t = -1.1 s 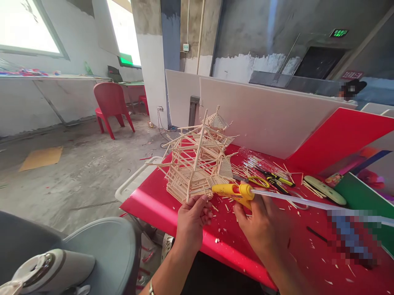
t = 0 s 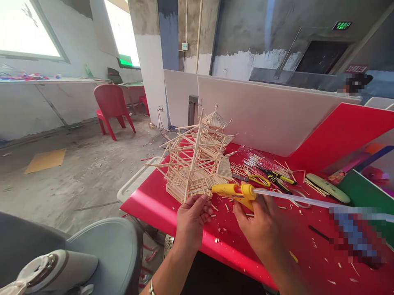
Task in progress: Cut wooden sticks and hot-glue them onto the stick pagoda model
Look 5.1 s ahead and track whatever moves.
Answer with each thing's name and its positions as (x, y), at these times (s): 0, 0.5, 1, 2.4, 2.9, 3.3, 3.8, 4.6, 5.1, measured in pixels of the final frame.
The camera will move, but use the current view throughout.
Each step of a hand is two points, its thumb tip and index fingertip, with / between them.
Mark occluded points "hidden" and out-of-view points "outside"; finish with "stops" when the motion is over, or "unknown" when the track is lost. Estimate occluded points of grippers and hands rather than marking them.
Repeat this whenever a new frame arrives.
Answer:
yellow hot glue gun: (238, 193) (245, 195) (247, 196) (251, 198) (280, 199) (287, 202) (291, 202) (284, 205) (286, 205)
left hand: (210, 196)/(206, 199) (211, 189)/(207, 196) (211, 188)/(207, 196) (209, 182)/(206, 192) (222, 212)/(218, 223) (236, 208)/(238, 212) (239, 196)/(242, 198) (241, 201)/(245, 205) (248, 223)/(241, 222)
right hand: (240, 199)/(246, 193) (241, 202)/(251, 194) (242, 203)/(251, 196) (246, 206)/(254, 196) (276, 207)/(279, 206) (287, 209)/(286, 212) (290, 208)/(287, 214) (283, 210)/(281, 216) (283, 210)/(281, 214)

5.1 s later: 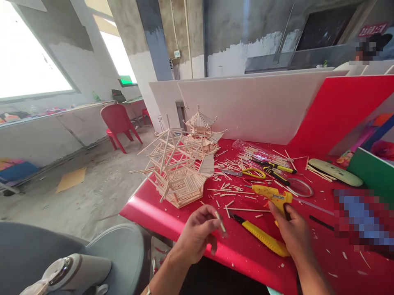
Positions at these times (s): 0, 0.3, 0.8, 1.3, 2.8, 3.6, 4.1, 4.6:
yellow hot glue gun: (275, 197) (263, 193) (257, 193) (254, 192) (269, 182) stops
short wooden stick: (221, 225) (185, 205) (185, 193) (187, 191) hidden hidden hidden hidden
left hand: (222, 219)/(218, 218) (188, 211)/(183, 206) (185, 195)/(181, 193) (185, 193)/(183, 191) (225, 189)/(228, 191) (223, 188)/(225, 188) (225, 181)/(225, 183) (232, 175)/(230, 174)
right hand: (270, 202)/(272, 206) (258, 200)/(262, 202) (251, 202)/(257, 204) (249, 203)/(253, 201) (268, 187)/(265, 186) stops

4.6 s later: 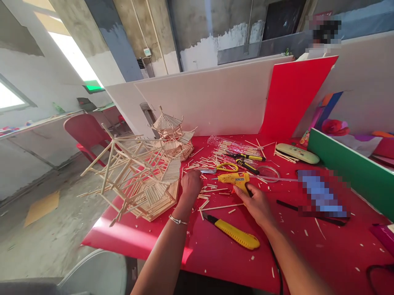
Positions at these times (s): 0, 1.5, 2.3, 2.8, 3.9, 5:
yellow hot glue gun: (236, 179) (198, 204) (197, 204) (203, 202) (211, 203) (250, 209)
short wooden stick: hidden (147, 209) (147, 207) (146, 207) (148, 206) (178, 219)
left hand: (204, 177)/(203, 175) (148, 213)/(143, 212) (148, 208)/(145, 210) (145, 209)/(143, 210) (148, 208)/(144, 208) (179, 227)/(183, 223)
right hand: (235, 186)/(236, 186) (184, 222)/(194, 212) (184, 222)/(194, 214) (191, 221)/(199, 211) (200, 219)/(207, 209) (231, 181)/(236, 184)

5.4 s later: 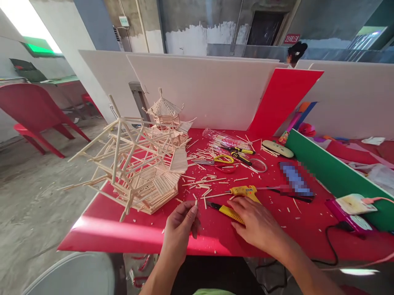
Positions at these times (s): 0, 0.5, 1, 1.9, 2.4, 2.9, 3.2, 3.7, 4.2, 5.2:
black and yellow snips: (239, 153) (239, 153) (243, 146) (227, 222) (223, 230) (221, 239) (222, 235) (221, 239) (216, 241) (221, 251)
short wooden stick: (196, 203) (212, 187) (210, 182) (201, 225) (198, 234) (199, 250) (204, 238) (203, 245) (197, 241) (189, 232)
left hand: (198, 206)/(197, 207) (216, 187)/(212, 188) (215, 181)/(210, 184) (205, 230)/(208, 233) (199, 236)/(205, 257) (203, 250)/(203, 260) (205, 242)/(207, 246) (204, 249)/(206, 261) (198, 244)/(202, 249) (189, 234)/(192, 247)
right hand: (235, 219)/(226, 204) (238, 149)/(240, 143) (243, 151)/(245, 146) (246, 245)/(228, 205) (242, 254)/(223, 210) (244, 260)/(220, 213) (242, 256)/(224, 211) (243, 260)/(221, 212) (240, 261)/(217, 212) (242, 267)/(219, 221)

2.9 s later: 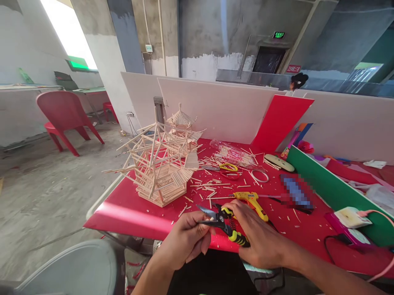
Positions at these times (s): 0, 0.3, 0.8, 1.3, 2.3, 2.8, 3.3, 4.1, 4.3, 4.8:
black and yellow snips: (226, 224) (227, 221) (226, 223) (221, 221) (225, 228) (225, 235) (228, 241) (247, 172) stops
short wooden stick: (209, 225) (213, 218) (212, 221) (207, 218) (201, 211) (201, 212) (204, 213) (176, 193) (171, 188) (172, 183)
left hand: (213, 222)/(211, 234) (214, 219)/(215, 226) (214, 221)/(213, 236) (209, 218)/(210, 228) (202, 211)/(202, 226) (205, 212)/(205, 226) (204, 215)/(202, 230) (182, 197)/(179, 194) (175, 189)/(170, 192) (177, 181)/(172, 190)
right hand: (245, 249)/(225, 208) (243, 247)/(229, 208) (244, 251)/(226, 208) (241, 251)/(222, 207) (243, 256)/(224, 216) (243, 266)/(223, 225) (239, 277)/(217, 246) (243, 171)/(250, 164) (243, 181)/(245, 170) (251, 208)/(250, 201)

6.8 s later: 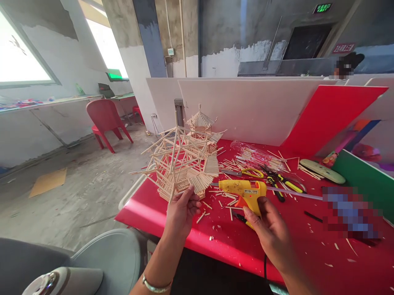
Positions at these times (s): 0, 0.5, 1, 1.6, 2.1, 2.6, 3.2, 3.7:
yellow hot glue gun: (246, 193) (289, 206) (295, 217) stops
red and yellow scissors: (247, 174) (247, 174) (247, 174) (246, 172) (268, 186) (255, 233) (252, 244) (249, 249)
short wooden stick: (191, 186) (214, 205) (237, 206) (234, 201) (232, 201) hidden hidden hidden
left hand: (196, 185)/(194, 192) (217, 211)/(214, 213) (243, 209)/(237, 211) (239, 203)/(236, 205) (235, 201)/(235, 206) (229, 225)/(236, 227) (226, 235)/(234, 249) (224, 241)/(231, 259)
right hand: (247, 210)/(247, 199) (291, 214)/(292, 212) (272, 190)/(270, 188) (248, 177)/(249, 171) (259, 193)/(262, 185) (252, 249)/(257, 232) (257, 258)/(255, 247) (254, 268)/(248, 253)

